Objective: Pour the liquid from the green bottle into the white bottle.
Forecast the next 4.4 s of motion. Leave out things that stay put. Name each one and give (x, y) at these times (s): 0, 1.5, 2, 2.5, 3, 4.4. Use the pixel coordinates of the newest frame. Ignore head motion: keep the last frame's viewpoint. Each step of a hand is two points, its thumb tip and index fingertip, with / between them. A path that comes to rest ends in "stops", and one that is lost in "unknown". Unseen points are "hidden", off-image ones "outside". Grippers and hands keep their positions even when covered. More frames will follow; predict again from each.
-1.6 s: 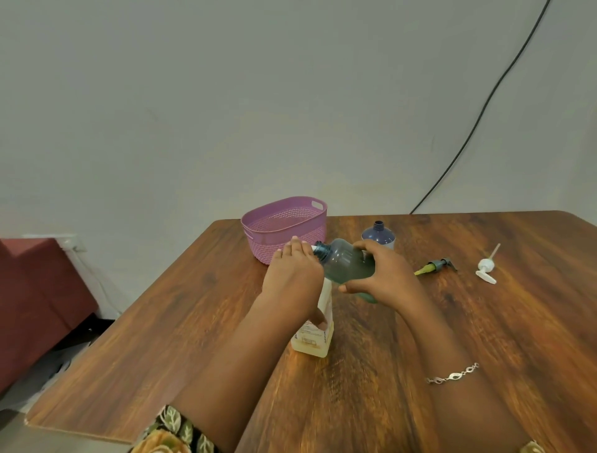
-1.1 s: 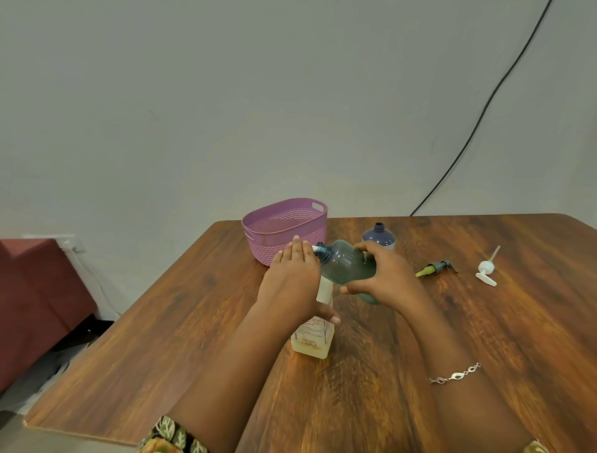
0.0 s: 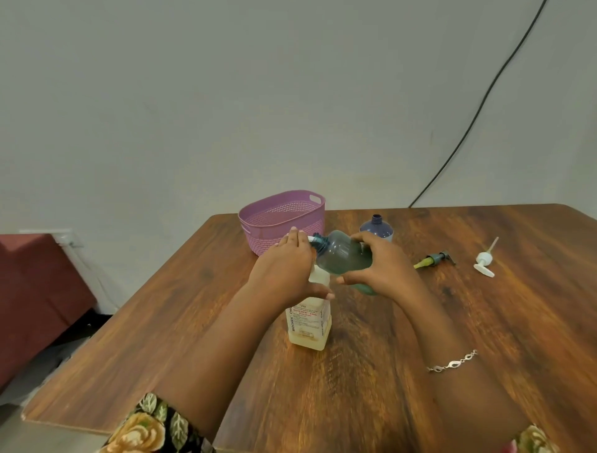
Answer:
left hand: (336, 294)/(310, 222) (336, 300)/(309, 254) (336, 301)/(310, 248) (334, 301)/(308, 233) (341, 286)/(298, 219) (341, 278)/(314, 224)
right hand: (334, 276)/(346, 235) (331, 289)/(342, 247) (331, 286)/(343, 245) (332, 283)/(344, 241) (329, 282)/(343, 242) (332, 285)/(343, 248)

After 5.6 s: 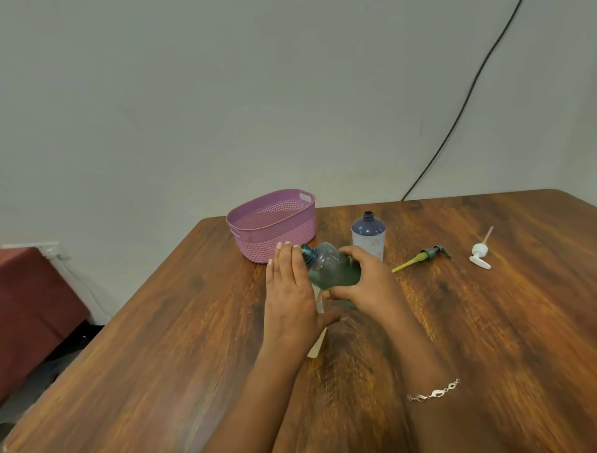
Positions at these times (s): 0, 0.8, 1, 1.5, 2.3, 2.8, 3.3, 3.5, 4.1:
left hand: (348, 314)/(296, 250) (351, 298)/(297, 248) (360, 291)/(296, 241) (346, 302)/(292, 248) (339, 290)/(293, 251) (340, 282)/(294, 249) (341, 286)/(293, 246) (339, 282)/(295, 252) (336, 303)/(296, 261)

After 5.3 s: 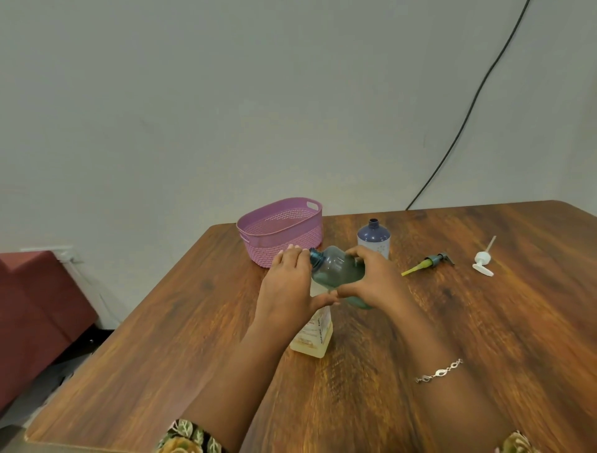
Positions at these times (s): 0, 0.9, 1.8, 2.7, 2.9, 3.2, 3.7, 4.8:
left hand: (345, 290)/(315, 239) (342, 277)/(314, 231) (335, 291)/(314, 235) (328, 284)/(316, 237) (324, 289)/(313, 236) (311, 261)/(303, 239) (291, 279)/(293, 243) (305, 285)/(302, 230)

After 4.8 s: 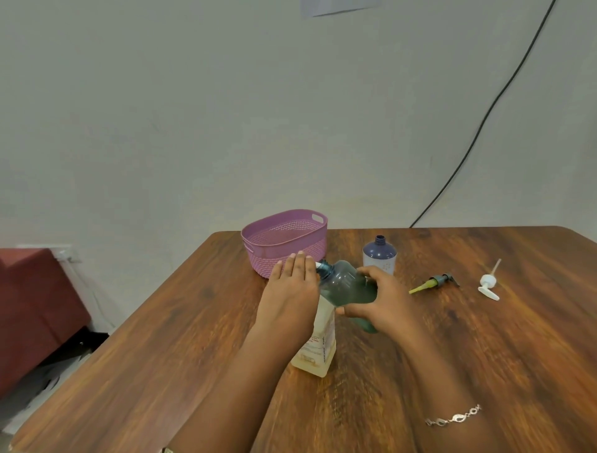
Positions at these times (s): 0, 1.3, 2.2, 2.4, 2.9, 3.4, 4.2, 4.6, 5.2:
left hand: (312, 300)/(312, 245) (339, 332)/(312, 251) (337, 330)/(309, 250) (336, 328)/(309, 252) (336, 318)/(306, 255) (325, 310)/(305, 257) (331, 289)/(309, 249) (329, 286)/(308, 256) (326, 295)/(297, 240)

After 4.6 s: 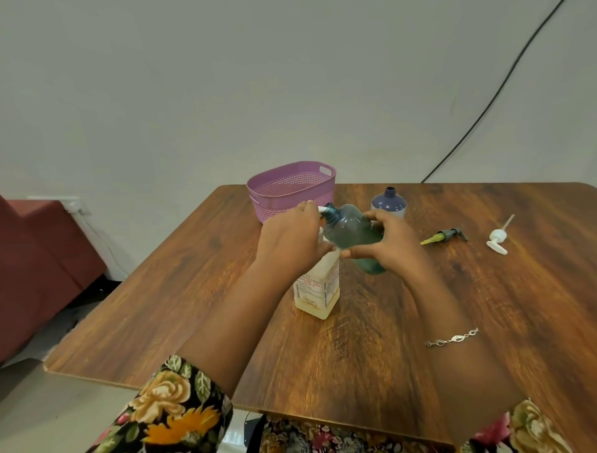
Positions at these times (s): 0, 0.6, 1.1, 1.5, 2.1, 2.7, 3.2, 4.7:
left hand: (336, 232)/(314, 202) (332, 241)/(303, 184) (330, 250)/(315, 207) (330, 250)/(317, 210) (335, 212)/(321, 199) (351, 231)/(327, 218) (343, 227)/(324, 213) (346, 226)/(319, 206)

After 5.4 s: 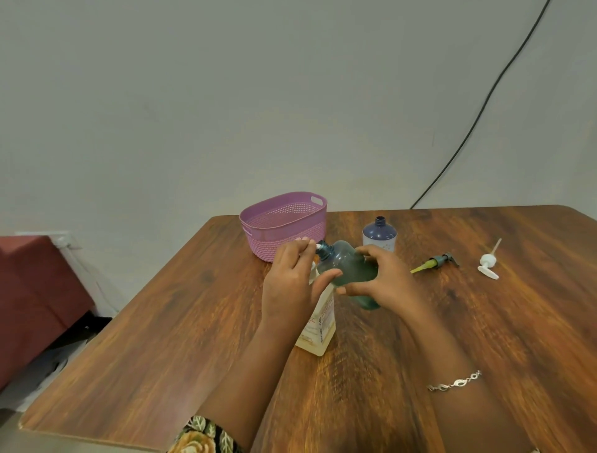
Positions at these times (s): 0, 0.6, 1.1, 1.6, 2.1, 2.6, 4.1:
left hand: (335, 266)/(311, 245) (337, 266)/(310, 247) (348, 271)/(311, 246) (346, 265)/(314, 246) (342, 254)/(315, 245) (328, 238)/(315, 243) (310, 252)/(311, 242)

